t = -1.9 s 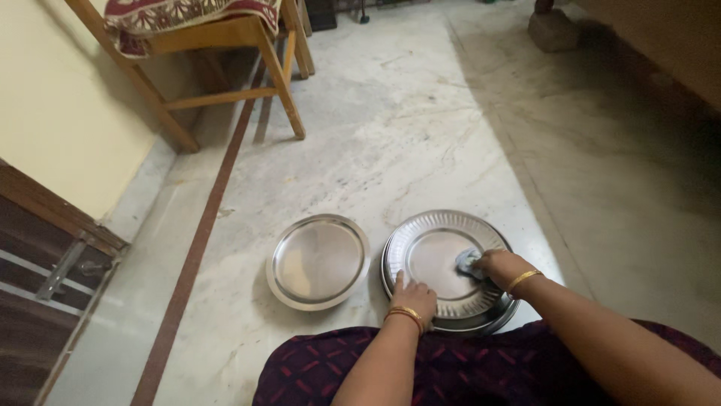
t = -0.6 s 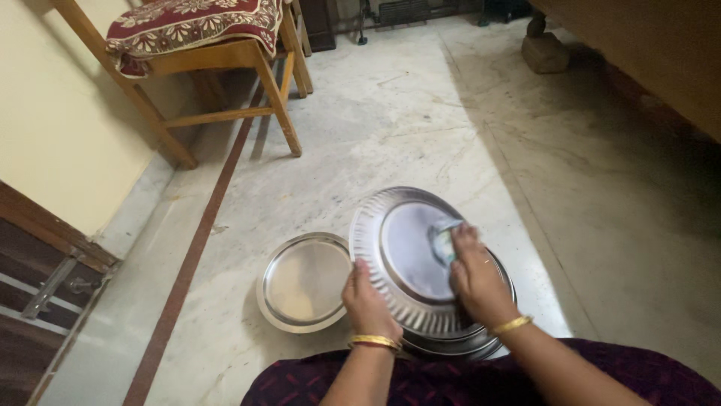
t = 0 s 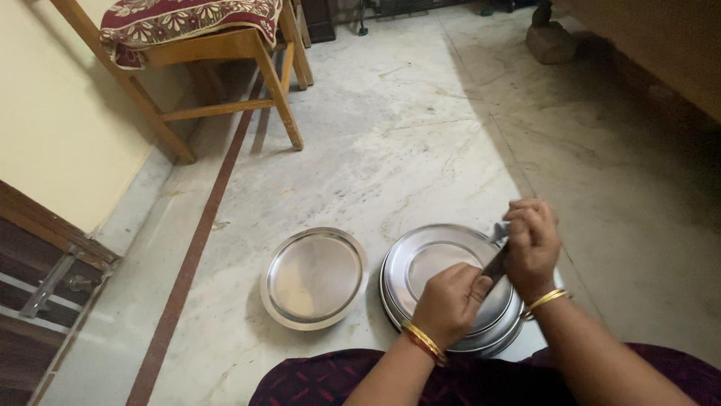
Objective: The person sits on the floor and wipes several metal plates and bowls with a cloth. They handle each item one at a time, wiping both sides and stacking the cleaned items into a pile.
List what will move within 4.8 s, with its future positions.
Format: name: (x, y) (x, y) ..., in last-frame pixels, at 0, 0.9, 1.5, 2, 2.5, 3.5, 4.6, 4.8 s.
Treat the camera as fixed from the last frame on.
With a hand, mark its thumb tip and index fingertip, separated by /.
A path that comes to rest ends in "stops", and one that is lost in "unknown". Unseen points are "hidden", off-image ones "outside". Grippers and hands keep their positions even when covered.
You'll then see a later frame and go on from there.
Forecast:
steel plate with fluted rim: (496, 264) (497, 265) (500, 258) (462, 235) (441, 240) (421, 228) (425, 232) (480, 262)
small floral cloth: (504, 231) (528, 225) (517, 220) (505, 207) (465, 209) (436, 280) (460, 251) (511, 217)
left hand: (488, 278)/(477, 289) (494, 295)/(474, 288) (496, 287)/(480, 279) (417, 245)/(432, 252) (388, 241)/(406, 243) (371, 242)/(392, 224) (371, 238)/(398, 224) (422, 240)/(454, 236)
right hand: (516, 220)/(509, 223) (544, 201)/(531, 223) (532, 200)/(520, 213) (508, 216)/(513, 196) (468, 227)/(474, 196) (448, 283)/(428, 260) (469, 263)/(468, 230) (508, 227)/(528, 200)

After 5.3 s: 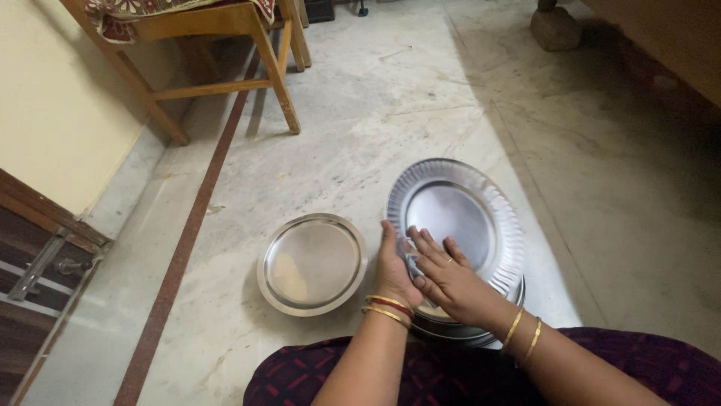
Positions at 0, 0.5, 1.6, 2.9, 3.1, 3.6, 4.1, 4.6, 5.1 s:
steel plate with fluted rim: (454, 231) (362, 224) (314, 264) stops
steel plate with wide smooth rim: (447, 273) (447, 273) (447, 273) (457, 267) (460, 267) (450, 227) (488, 252) (438, 205) (535, 253)
small floral cloth: (410, 257) (449, 240) (468, 241) (505, 256) (508, 258) (469, 235) (510, 197) (456, 227) (462, 208)
left hand: (382, 222)/(414, 223) (315, 237)/(330, 216) (348, 255)/(330, 254) (411, 279)/(396, 278) (413, 276)/(399, 279) (380, 231)/(386, 215) (421, 231)/(439, 224) (356, 219)/(383, 202) (442, 231)/(463, 220)
right hand: (417, 280)/(406, 247) (455, 247)/(451, 238) (479, 234)/(469, 231) (514, 259)/(515, 254) (514, 257)/(520, 251) (479, 247)/(475, 237) (485, 228)/(511, 191) (449, 268)/(462, 223) (446, 254)/(466, 202)

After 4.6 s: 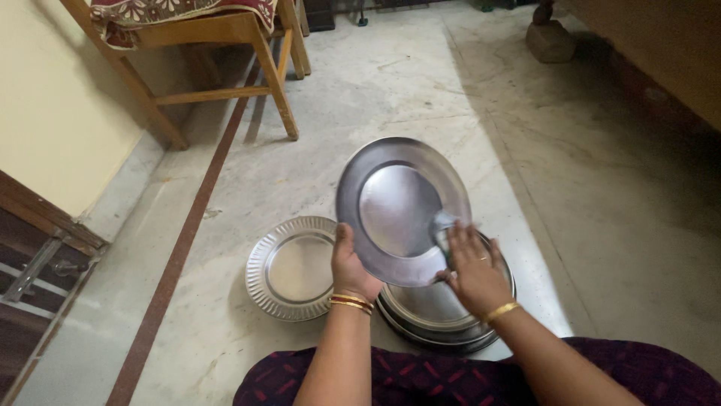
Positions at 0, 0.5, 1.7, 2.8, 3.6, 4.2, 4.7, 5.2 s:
steel plate with wide smooth rim: (402, 211) (494, 263) (457, 229) (475, 205) (439, 214) (489, 249) (457, 234) (457, 228)
small floral cloth: (445, 232) (449, 213) (505, 191) (571, 205) (480, 193) (494, 171) (418, 225) (517, 197)
left hand: (344, 223)/(372, 207) (428, 236)/(449, 225) (404, 224)/(415, 210) (395, 224)/(399, 219) (372, 217)/(396, 216) (443, 239)/(457, 256) (398, 228)/(421, 226) (392, 210)/(414, 217)
right hand: (438, 273)/(451, 228) (433, 259)/(454, 208) (478, 221)/(512, 185) (561, 203)/(564, 188) (472, 219)/(486, 179) (497, 205)/(499, 172) (424, 269)/(419, 228) (511, 216)/(525, 192)

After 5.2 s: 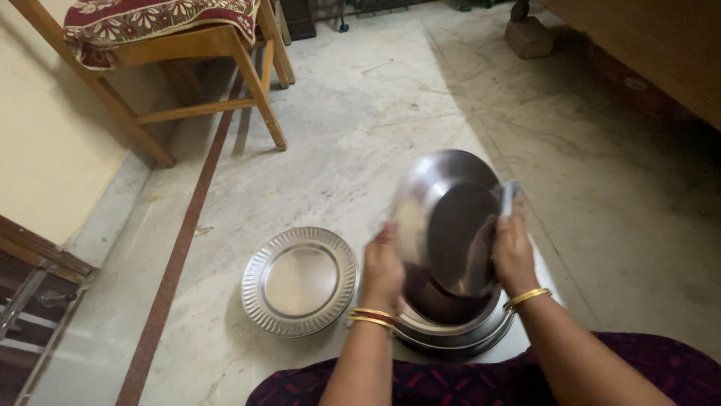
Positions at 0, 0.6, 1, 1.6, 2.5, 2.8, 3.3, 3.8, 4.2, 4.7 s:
steel plate with wide smooth rim: (451, 235) (417, 221) (442, 221) (408, 217) (403, 220) (404, 222) (308, 252) (294, 276) (303, 275) (301, 282)
small floral cloth: (508, 198) (444, 220) (530, 209) (432, 246) (379, 261) (391, 271) (423, 255) (407, 283) (434, 251) (473, 263)
left hand: (385, 220)/(408, 225) (348, 224)/(376, 225) (362, 216)/(374, 225) (363, 232)/(386, 217) (337, 237)/(372, 224) (327, 244)/(365, 230) (266, 270)/(277, 254) (289, 303)/(286, 309) (300, 285)/(288, 302) (392, 307)/(375, 299)
right hand: (504, 217)/(516, 193) (445, 247)/(449, 213) (521, 207)/(515, 207) (442, 257)/(436, 230) (414, 298)/(392, 260) (432, 299)/(419, 279) (453, 250)/(436, 243) (432, 274)/(421, 276) (456, 243)/(446, 244) (483, 261)/(481, 257)

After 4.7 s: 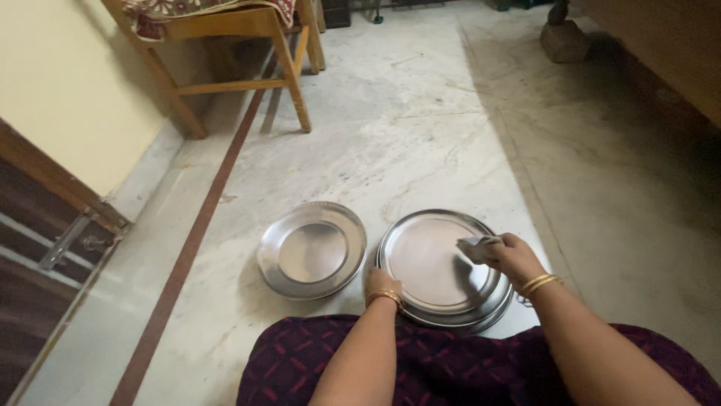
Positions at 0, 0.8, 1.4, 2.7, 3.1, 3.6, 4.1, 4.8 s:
flat steel plate with raised edge: (439, 261) (443, 250) (444, 208) (487, 225) (408, 182) (490, 224) (429, 182) (418, 183)
small floral cloth: (477, 248) (463, 245) (438, 240) (478, 189) (433, 230) (465, 205) (423, 233) (418, 235)
left hand: (396, 284)/(381, 275) (399, 264)/(388, 260) (387, 229)/(390, 218) (426, 220)/(441, 216) (342, 207)/(358, 196) (444, 224)/(449, 210) (376, 206)/(383, 197) (367, 207)/(375, 197)
right hand: (486, 247)/(485, 244) (480, 232)/(474, 236) (437, 268)/(437, 240) (469, 211)/(482, 173) (434, 250)/(438, 215) (459, 220)/(467, 182) (427, 258)/(429, 216) (423, 270)/(428, 225)

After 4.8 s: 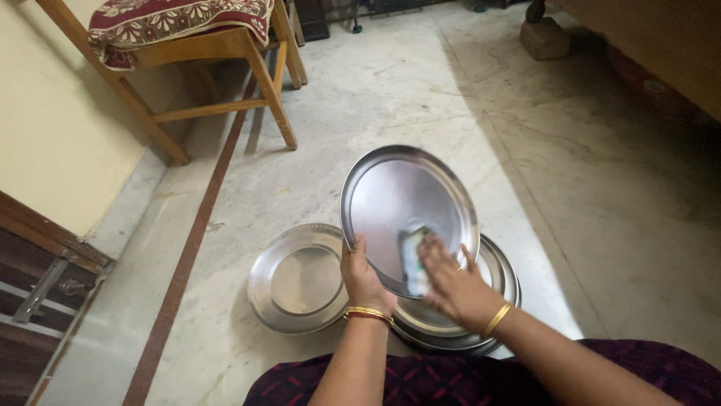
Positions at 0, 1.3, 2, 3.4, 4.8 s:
flat steel plate with raised edge: (409, 221) (433, 220) (406, 222) (498, 253) (458, 227)
small floral cloth: (415, 258) (433, 237) (430, 245) (541, 214) hidden
left hand: (357, 236)/(365, 223) (374, 232)/(406, 216) (358, 234)/(381, 225) (484, 289)/(462, 289) (493, 275)/(462, 283)
right hand: (423, 296)/(424, 246) (449, 267)/(443, 233) (435, 268)/(439, 227) (558, 195)/(536, 210) (477, 247)/(443, 251)

